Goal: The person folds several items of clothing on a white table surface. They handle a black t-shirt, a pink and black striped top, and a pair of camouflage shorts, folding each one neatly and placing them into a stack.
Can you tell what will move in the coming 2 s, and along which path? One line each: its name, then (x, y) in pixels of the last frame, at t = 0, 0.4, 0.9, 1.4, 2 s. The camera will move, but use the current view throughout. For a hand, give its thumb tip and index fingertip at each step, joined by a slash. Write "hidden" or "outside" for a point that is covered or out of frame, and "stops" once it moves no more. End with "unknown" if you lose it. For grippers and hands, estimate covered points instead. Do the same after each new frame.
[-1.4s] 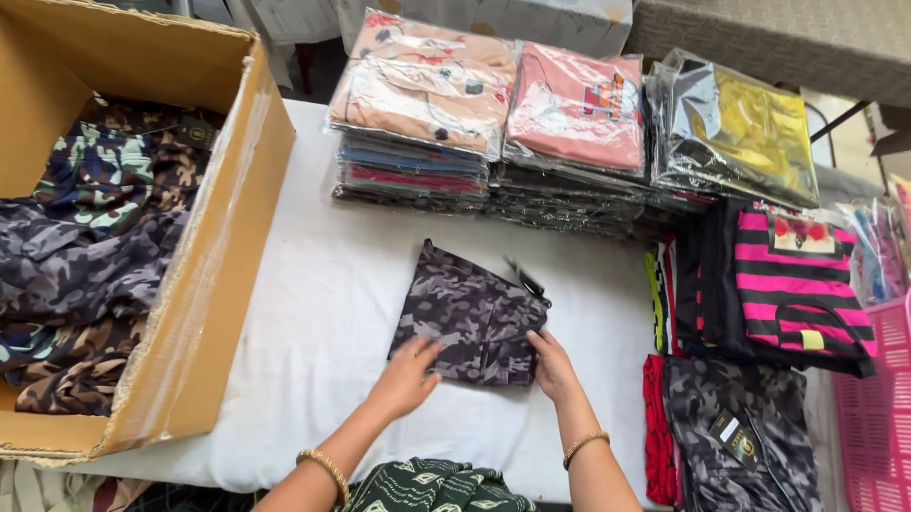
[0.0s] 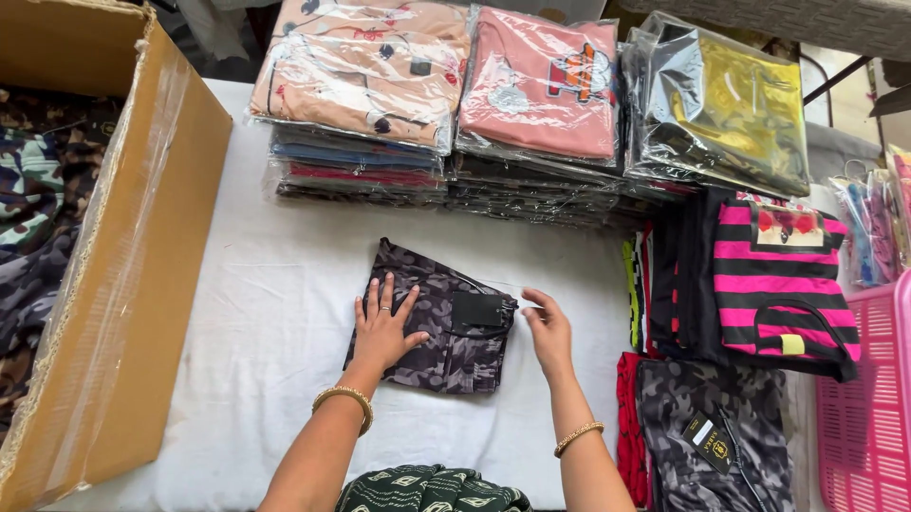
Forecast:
left hand: (428, 336)/(416, 287) (440, 345)/(467, 318) (498, 359)/(487, 335) (484, 352)/(480, 348) (479, 392)/(483, 350)
right hand: (522, 313)/(521, 296) (471, 356)/(467, 338) (542, 338)/(548, 332) (482, 348)/(486, 347) (480, 333)/(490, 324)

